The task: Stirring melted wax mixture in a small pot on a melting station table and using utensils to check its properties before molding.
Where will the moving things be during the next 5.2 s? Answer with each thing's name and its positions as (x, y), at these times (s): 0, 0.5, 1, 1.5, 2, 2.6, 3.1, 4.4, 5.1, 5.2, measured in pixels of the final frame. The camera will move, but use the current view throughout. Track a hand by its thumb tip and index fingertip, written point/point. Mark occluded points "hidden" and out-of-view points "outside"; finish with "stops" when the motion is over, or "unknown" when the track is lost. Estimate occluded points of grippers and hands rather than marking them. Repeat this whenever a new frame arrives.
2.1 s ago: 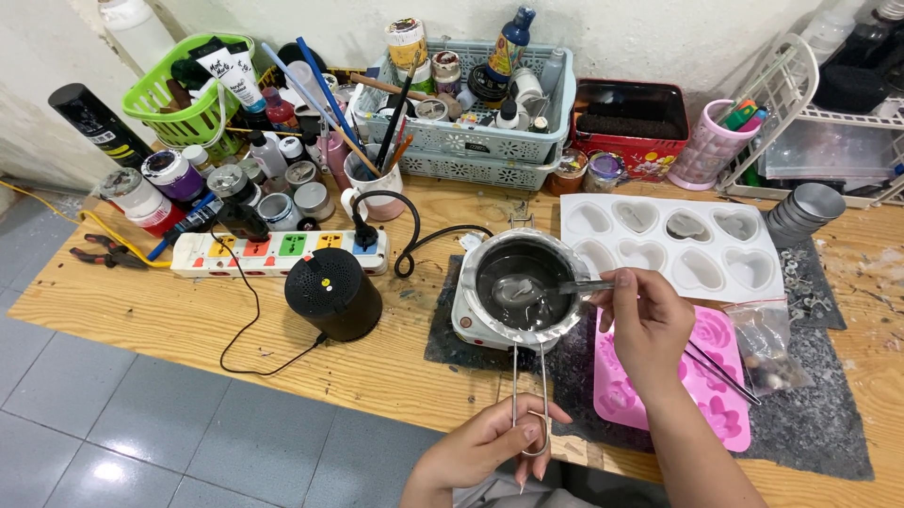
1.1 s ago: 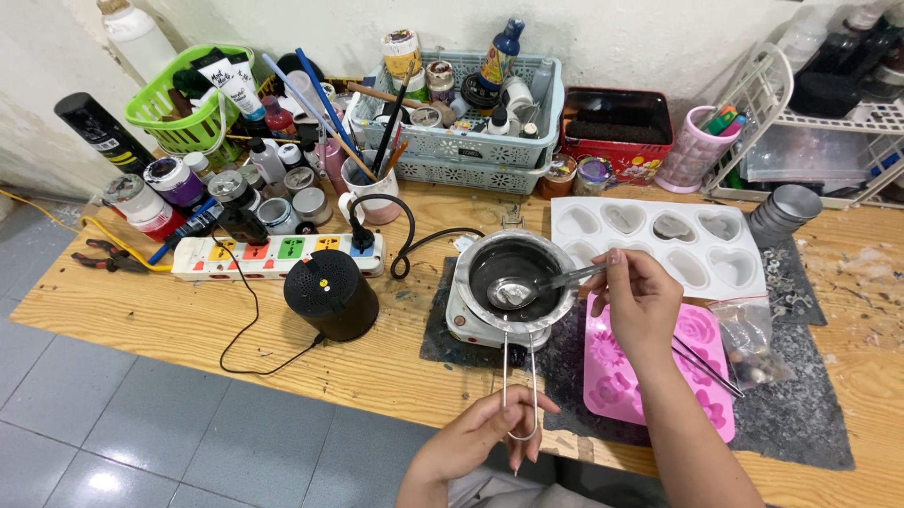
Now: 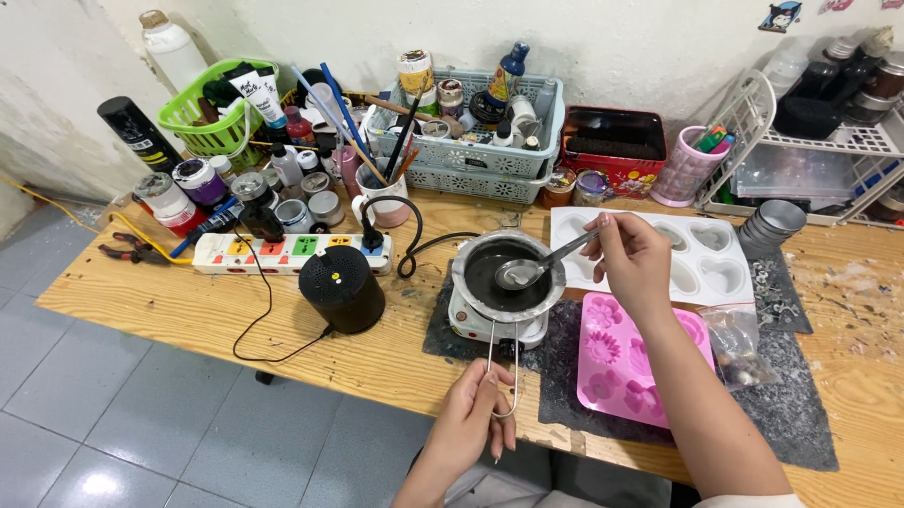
metal spoon: (548, 258) (545, 243) (544, 247) (513, 236) (518, 224) (528, 235) (533, 239) (522, 241) (516, 250) (517, 251)
metal tweezers: (676, 349) (676, 349) (676, 349) (676, 349) (672, 286) (572, 260) (567, 264) (565, 259) (544, 264) (544, 266)
left hand: (493, 376)/(509, 387) (509, 264)/(502, 240) (562, 223)/(561, 220) (519, 202)/(514, 200) (516, 192)/(513, 193) (524, 196)/(522, 196) (530, 204)/(526, 202) (517, 201)/(513, 201) (511, 220)/(504, 215) (510, 221)/(503, 215)
right hand: (602, 219)/(587, 228) (581, 192)/(570, 210) (576, 185)/(565, 201) (681, 378)/(693, 358) (692, 308)/(692, 284) (599, 284)/(586, 261) (591, 285)/(575, 264) (598, 284)/(584, 257) (568, 285)/(551, 264) (567, 286)/(547, 267)

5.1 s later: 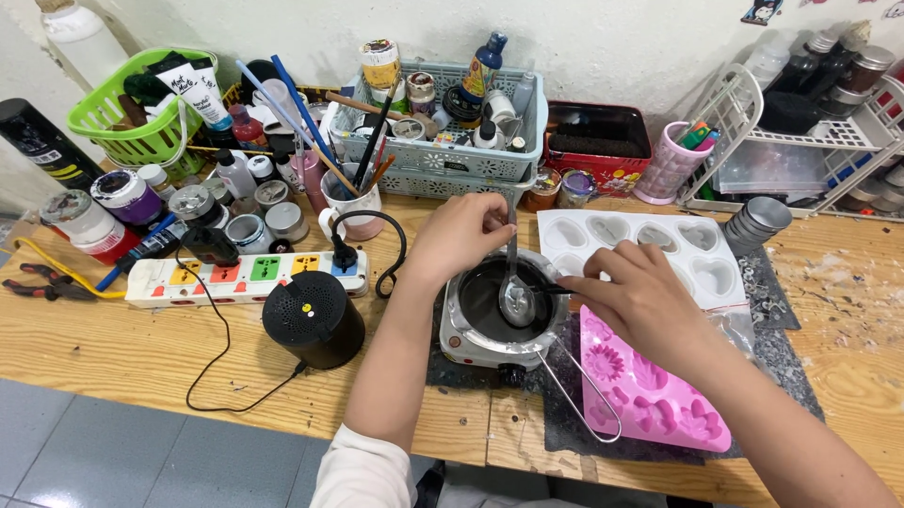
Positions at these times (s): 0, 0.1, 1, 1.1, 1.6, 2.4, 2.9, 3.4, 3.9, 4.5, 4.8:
metal spoon: (513, 261) (514, 261) (509, 258) (509, 257) (507, 255) (473, 275) (526, 256) stops
metal tweezers: (562, 289) (563, 291) (574, 289) (567, 289) (578, 309) (646, 313) (663, 371) (673, 372) stops
pale gray wax heart: (609, 230) (609, 230) (609, 230) (609, 230) (609, 230) (609, 230) (609, 230) (609, 230) (610, 224) (678, 222) (687, 301)
left hand: (513, 233)/(503, 226) (512, 233)/(502, 226) (508, 230)/(499, 223) (509, 230)/(499, 224) (509, 228)/(500, 223) (484, 253)/(472, 248) (516, 288)/(501, 261) (766, 438)/(769, 413) (661, 319)/(638, 278) (712, 313)/(678, 279) (694, 311)/(718, 296)
right hand: (582, 305)/(562, 283) (581, 306)/(558, 286) (570, 303)/(564, 288) (570, 297)/(567, 286) (567, 316)/(564, 303) (653, 329)/(657, 311) (672, 385)/(671, 371) (739, 333)/(736, 322) (610, 242)/(625, 213) (710, 226)/(706, 219) (712, 330)/(723, 330)

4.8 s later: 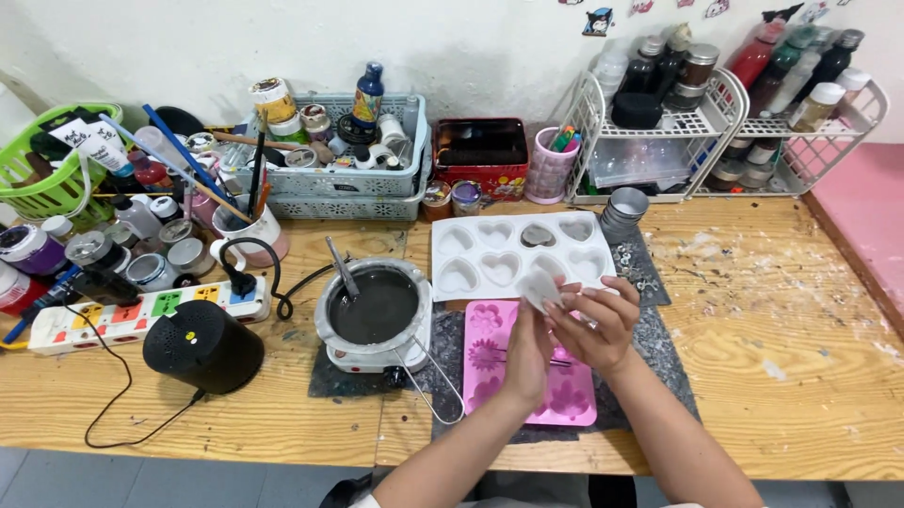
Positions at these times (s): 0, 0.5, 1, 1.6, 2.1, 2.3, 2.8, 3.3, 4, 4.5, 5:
small metal pot with wire handle: (373, 306) (373, 306) (373, 306) (373, 306) (373, 306) (373, 306) (384, 300) (387, 299) (391, 302) (399, 296) (396, 293)
metal spoon: (342, 268) (342, 268) (342, 268) (342, 268) (342, 268) (342, 268) (342, 268) (353, 291) (336, 294) (322, 296) (363, 291)
pale gray wax heart: (538, 289) (515, 305) (408, 290) (403, 301) hidden hidden hidden hidden hidden hidden hidden
left hand: (530, 298)/(564, 282) (529, 318)/(538, 292) (403, 294)/(396, 288) (391, 295)/(390, 293) (380, 409)/(402, 398) (422, 392)/(454, 382) (370, 379)/(408, 393) (367, 368)/(401, 400) (412, 358)/(461, 369) (413, 354)/(455, 371) (406, 356)/(450, 372)
right hand: (544, 314)/(547, 312) (616, 337)/(614, 311) (595, 310)/(595, 299) (581, 305)/(581, 295) (535, 336)/(530, 332) (482, 415)/(468, 388) (393, 259)/(398, 215) (375, 263)/(370, 268) (368, 256)/(387, 260) (331, 267)/(344, 259) (367, 240)/(392, 245)

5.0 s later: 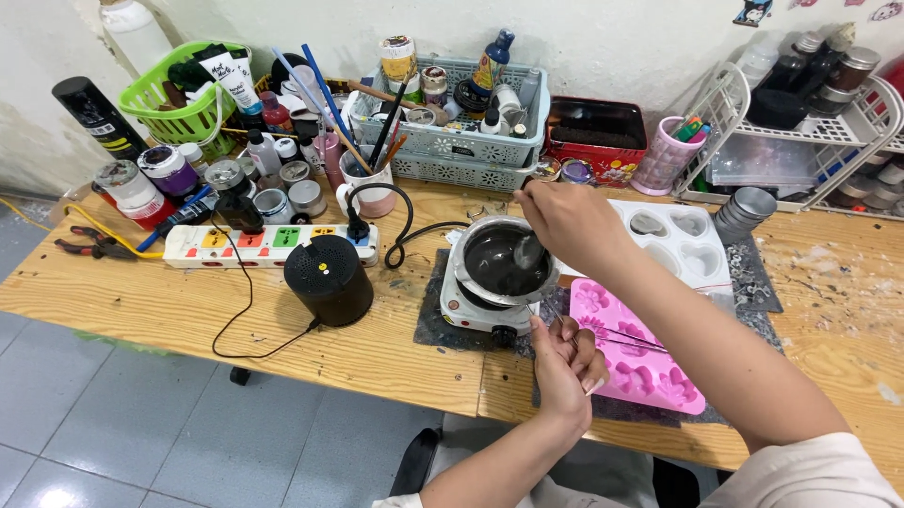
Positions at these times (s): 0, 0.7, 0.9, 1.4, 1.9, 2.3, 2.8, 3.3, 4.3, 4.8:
metal spoon: (530, 240) (490, 242) (504, 247) (545, 248) (583, 210) (580, 239) (609, 231) (599, 242) (564, 241) (540, 264)
left hand: (526, 318)/(569, 339) (526, 317)/(566, 344) (516, 319)/(548, 351) (490, 310)/(505, 350) (477, 305)/(484, 343) (479, 304)/(488, 341) (484, 307)/(498, 345) (488, 307)/(508, 343) (518, 314)/(552, 340) (527, 314)/(568, 336)
right hand: (517, 198)/(537, 207) (482, 231)/(486, 223) (514, 233)/(514, 224) (567, 245)/(564, 235) (634, 212)/(628, 214) (636, 247)/(626, 246) (662, 256)/(651, 254) (645, 278)/(641, 276) (605, 273)/(603, 268) (560, 278)/(561, 266)

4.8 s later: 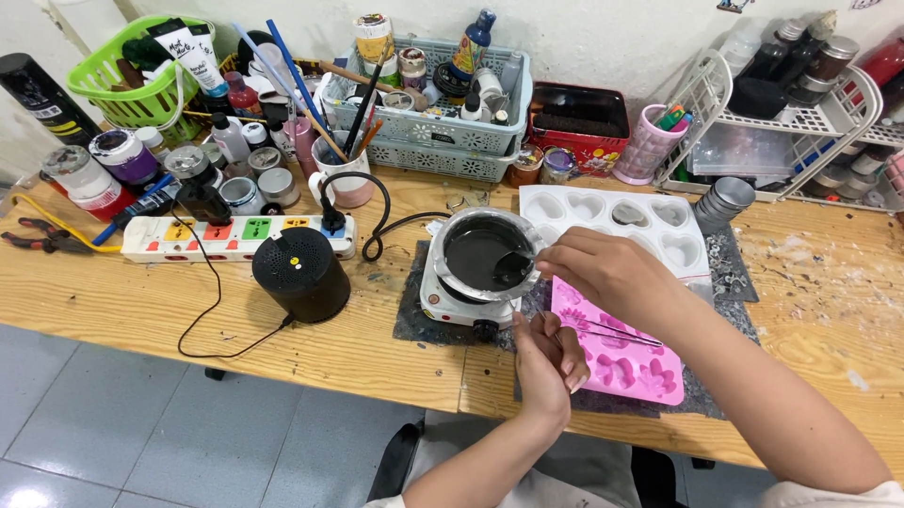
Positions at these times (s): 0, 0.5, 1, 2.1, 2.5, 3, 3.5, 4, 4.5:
metal spoon: (525, 264) (526, 258) (527, 257) (511, 264) (542, 226) (496, 238) (499, 218) (500, 235) (525, 242)
left hand: (510, 311)/(552, 334) (542, 307)/(585, 319) (545, 307)/(594, 314) (540, 310)/(587, 324) (499, 324)/(519, 339) (430, 301)/(455, 303) (414, 282)/(438, 285) (412, 280)/(438, 281) (424, 292)/(447, 296)
right hand: (545, 276)/(546, 264) (559, 269)/(544, 255) (568, 268)/(545, 252) (524, 256)/(534, 249) (559, 218)/(571, 218) (506, 246)/(508, 233) (517, 220)/(520, 211) (521, 240)/(516, 229) (545, 216)/(531, 219)

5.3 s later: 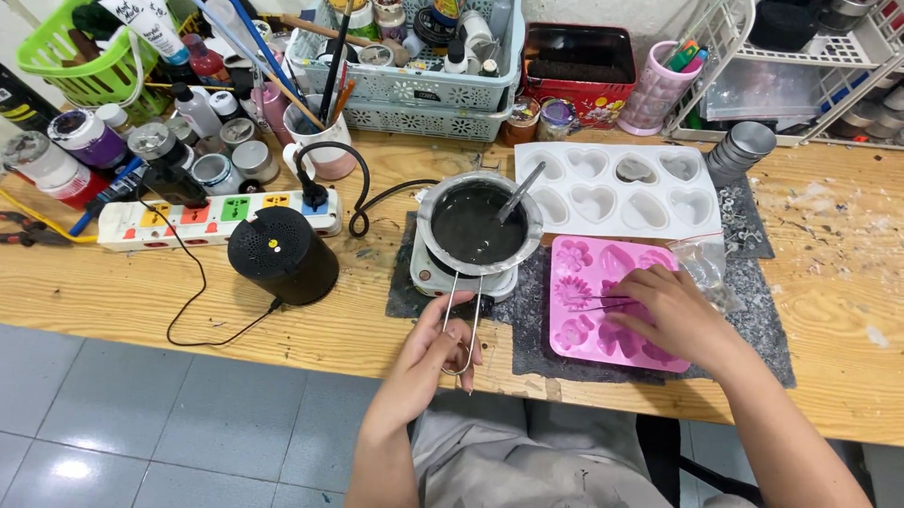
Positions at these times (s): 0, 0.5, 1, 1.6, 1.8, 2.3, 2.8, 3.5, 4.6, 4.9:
metal tweezers: (607, 302) (573, 290) (563, 285) (551, 211) (562, 207) (614, 248) (656, 311) (661, 320) (645, 306) (641, 302)
left hand: (455, 331)/(471, 297) (459, 336)/(474, 299) (459, 333)/(470, 298) (484, 241)/(508, 210) (469, 237)/(493, 211) (517, 339)/(535, 308) (509, 342)/(486, 318) (510, 327)/(497, 325) (514, 385)/(508, 345) (512, 383)/(508, 340)
right hand: (613, 322)/(615, 293) (598, 301)/(566, 277) (598, 291)/(574, 279) (569, 209)/(559, 197) (575, 206)/(568, 192) (610, 258)/(606, 233) (655, 316)/(651, 297) (662, 327)/(658, 308) (639, 315)/(638, 295) (637, 314)/(638, 296)

